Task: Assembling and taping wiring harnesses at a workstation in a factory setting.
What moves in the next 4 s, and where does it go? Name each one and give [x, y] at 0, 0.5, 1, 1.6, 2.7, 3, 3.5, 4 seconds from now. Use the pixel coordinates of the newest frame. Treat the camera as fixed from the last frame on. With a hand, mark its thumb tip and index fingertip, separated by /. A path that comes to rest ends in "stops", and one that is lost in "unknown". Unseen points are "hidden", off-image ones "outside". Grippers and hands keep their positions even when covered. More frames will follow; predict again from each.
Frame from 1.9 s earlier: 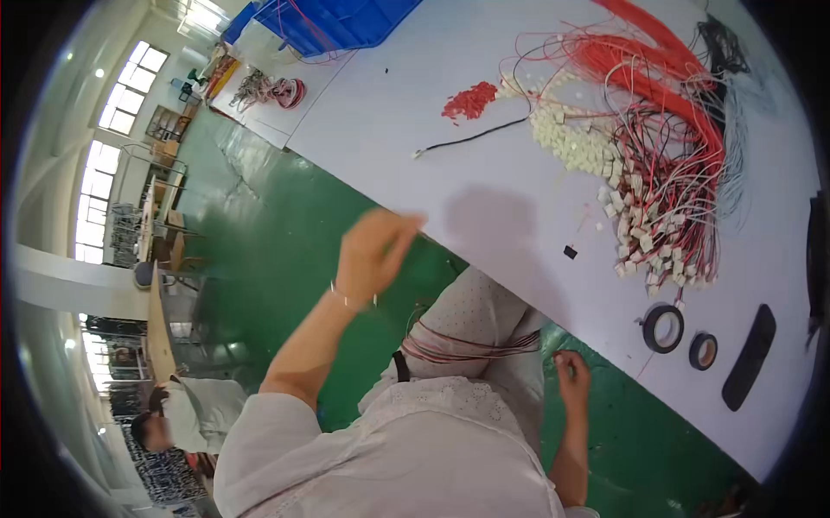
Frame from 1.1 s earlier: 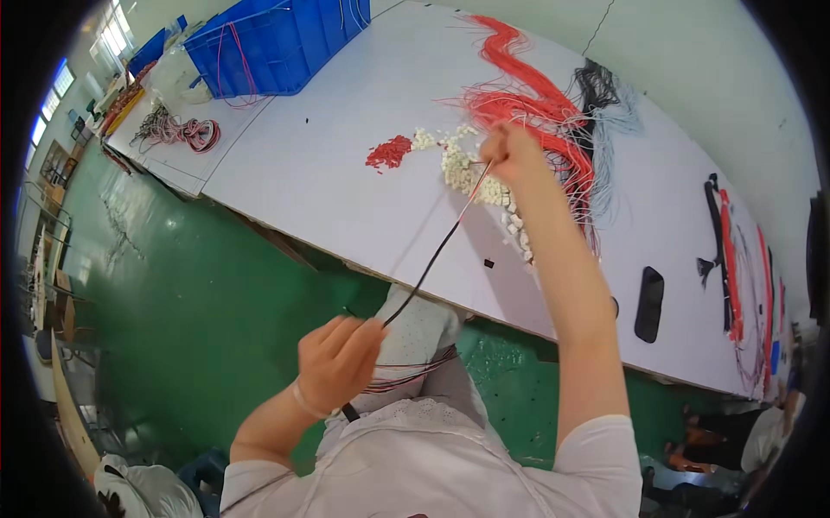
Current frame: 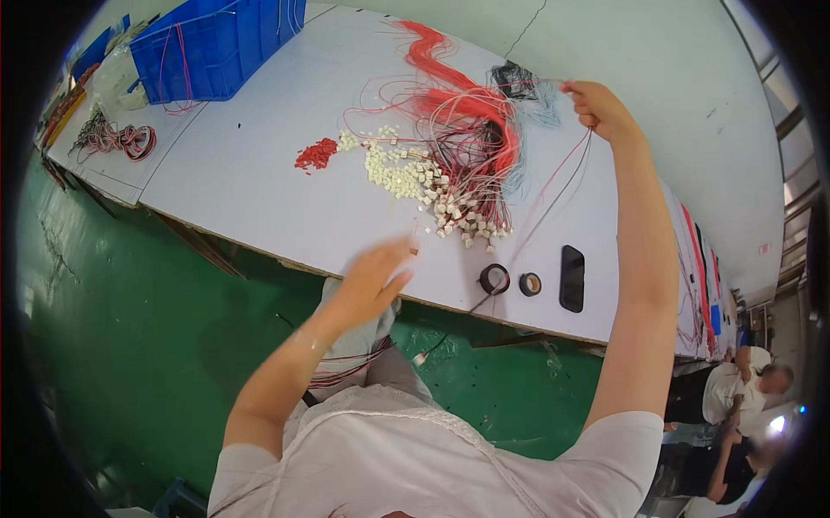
red, black and white wire harness: [586, 135] [635, 128] [700, 123] [638, 147] [500, 63] [539, 207] [481, 218] [469, 251]
left hand: [413, 281]/[416, 252] [530, 81]/[479, 14] [582, 47]/[572, 80] [501, 81]/[479, 91] [482, 35]/[466, 63] [537, 189]/[521, 187] [509, 298]/[500, 296] [457, 241]/[475, 229]

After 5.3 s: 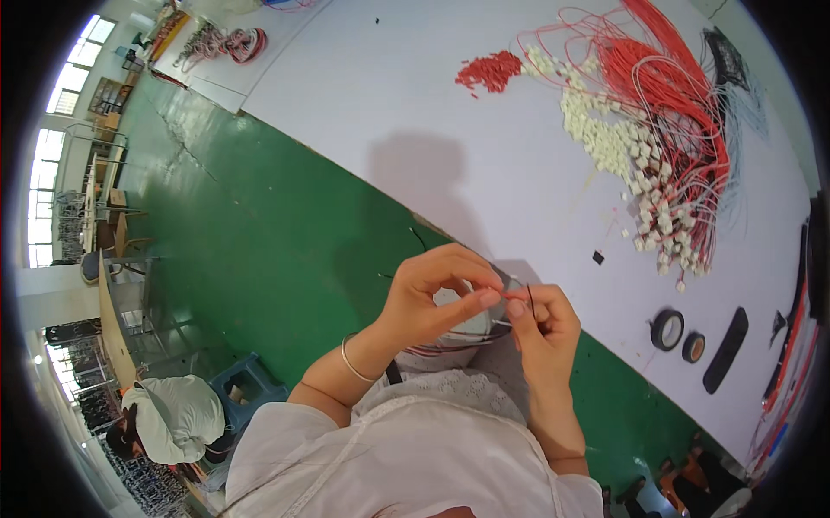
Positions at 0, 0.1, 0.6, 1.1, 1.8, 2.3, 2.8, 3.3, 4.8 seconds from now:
red, black and white wire harness: [516, 300] [526, 310] [513, 323] [509, 312] [508, 326] [513, 354] [506, 353] [516, 355] [486, 351]
small white connector housing: hidden hidden hidden [465, 128] [457, 307] [462, 344] [457, 341] [466, 342] [441, 331]
left hand: [489, 291]/[493, 278] [486, 286]/[493, 275] [441, 136]/[450, 124] [454, 132]/[461, 127] [466, 323]/[448, 298] [465, 347]/[449, 342] [462, 342]/[460, 336] [456, 347]/[466, 327] [434, 335]/[444, 323]
right hand: [510, 301]/[511, 296] [524, 310]/[524, 309] [507, 326]/[508, 325] [498, 312]/[497, 309] [495, 323]/[503, 325] [489, 349]/[501, 354] [494, 347]/[504, 355] [496, 353]/[506, 354] [484, 375]/[467, 363]

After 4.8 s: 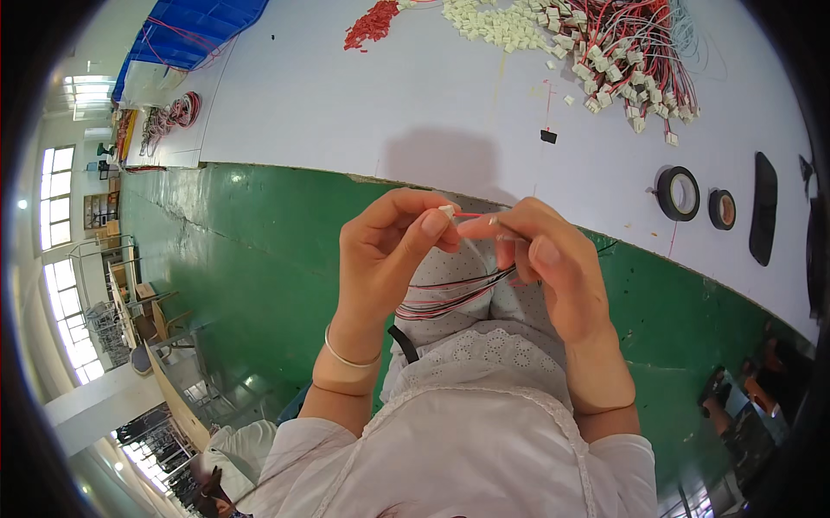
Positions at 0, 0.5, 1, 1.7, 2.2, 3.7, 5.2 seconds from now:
red, black and white wire harness: [499, 224] [491, 237] [483, 240] [479, 248] [512, 263] [509, 265] [478, 250]
small white connector housing: [446, 211] [450, 227] [448, 234] [450, 234] [454, 245] [460, 252] [448, 241]
left hand: [438, 214]/[449, 205] [442, 229]/[451, 219] [440, 235]/[447, 227] [438, 232]/[447, 231] [445, 244]/[450, 239] [457, 258]/[460, 243] [439, 243]/[448, 236]
right hand: [500, 247]/[479, 236] [505, 242]/[506, 242] [502, 240]/[509, 238] [499, 248]/[508, 244] [487, 255]/[493, 246] [483, 258]/[492, 249] [498, 253]/[489, 254]

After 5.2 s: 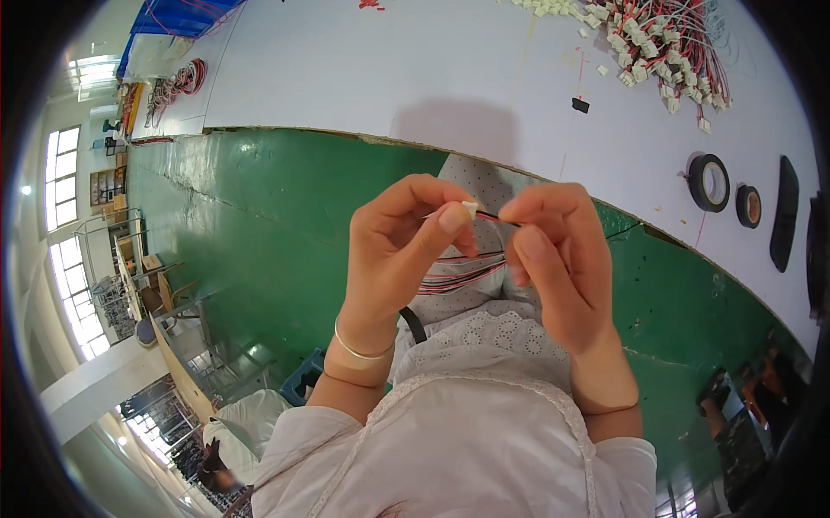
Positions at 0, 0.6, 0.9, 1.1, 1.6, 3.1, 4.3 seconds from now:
red, black and white wire harness: [503, 221] [489, 231] [486, 226] [490, 227] [506, 236] [477, 267] [432, 213]
small white connector housing: [469, 208] [455, 218] [452, 216] [456, 216] [464, 222] [360, 178] [380, 126]
left hand: [460, 210]/[469, 203] [445, 220]/[448, 207] [439, 216]/[444, 206] [445, 217]/[450, 206] [459, 228]/[457, 215] [348, 198]/[405, 180] [371, 149]/[391, 129]
right hand: [526, 225]/[515, 226] [531, 230]/[521, 223] [508, 238]/[502, 222] [509, 236]/[502, 220] [503, 235]/[499, 222] [543, 287]/[527, 292] [425, 24]/[419, 13]

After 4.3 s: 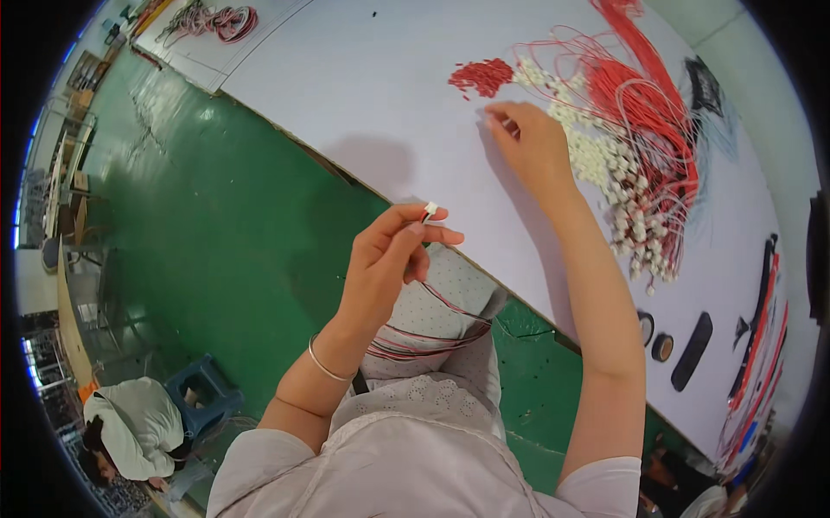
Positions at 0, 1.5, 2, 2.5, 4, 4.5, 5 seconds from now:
red, black and white wire harness: [447, 302] [441, 257] [421, 273] [418, 273] [433, 335] [437, 340] [434, 347]
small white connector housing: [431, 208] [476, 222] [480, 244] [477, 247] [498, 324] [498, 334] [500, 347]
small red connector clip: [489, 113] [467, 231] [474, 249] [471, 251] [491, 327] [489, 336] [492, 347]
left hand: [414, 225]/[438, 215] [456, 248]/[465, 224] [460, 262]/[473, 249] [460, 267]/[469, 253] [469, 327]/[469, 325] [468, 343]/[463, 335] [471, 351]/[471, 344]
right hand: [494, 127]/[492, 114] [476, 237]/[479, 228] [492, 248]/[477, 224] [484, 258]/[470, 234] [500, 327]/[493, 296] [492, 340]/[494, 317] [496, 348]/[495, 327]

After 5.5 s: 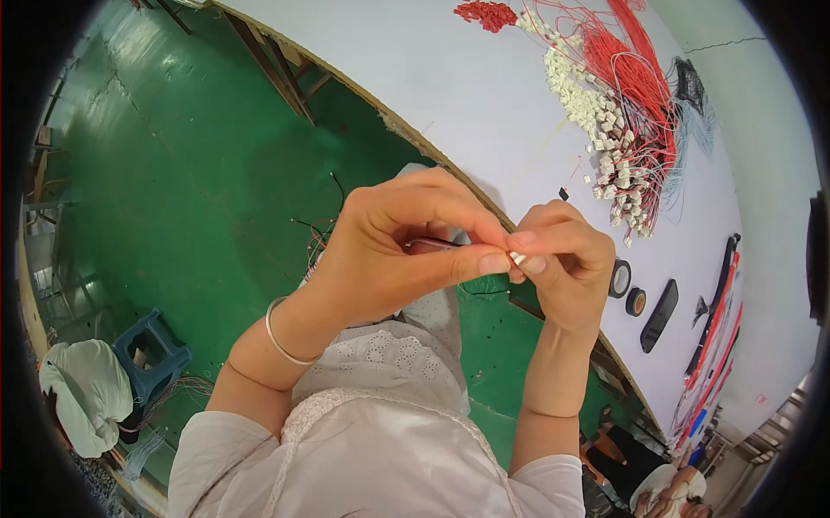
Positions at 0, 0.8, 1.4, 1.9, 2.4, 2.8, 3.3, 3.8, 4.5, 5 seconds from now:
red, black and white wire harness: [438, 242] [480, 253] [472, 264] [445, 285] [437, 268] [462, 305] [513, 267] [449, 266] [447, 254] [453, 256]
small white connector housing: [516, 258] [507, 206] [496, 217] [510, 251] [445, 201] [370, 287] hidden hidden hidden hidden
larger black tape roll: [619, 277] [619, 277] [619, 277] [619, 277] [619, 277] [619, 277] [619, 277] [449, 311] [422, 278] [427, 281]
left hand: [489, 266]/[492, 244] [488, 207]/[507, 207] [474, 212]/[490, 212] [483, 263]/[498, 240] [444, 237]/[465, 219] [385, 300]/[387, 289] [416, 298]/[409, 299] [411, 294]/[417, 284] [408, 275]/[409, 258] [414, 272]/[412, 262]
right hand: [515, 263]/[514, 239] [511, 232]/[510, 182] [498, 239]/[507, 193] [517, 266]/[524, 226] [449, 289]/[443, 246] [516, 318]/[514, 309] [594, 299]/[612, 284] [453, 332]/[458, 308] [426, 295]/[431, 275] [432, 295]/[434, 276]

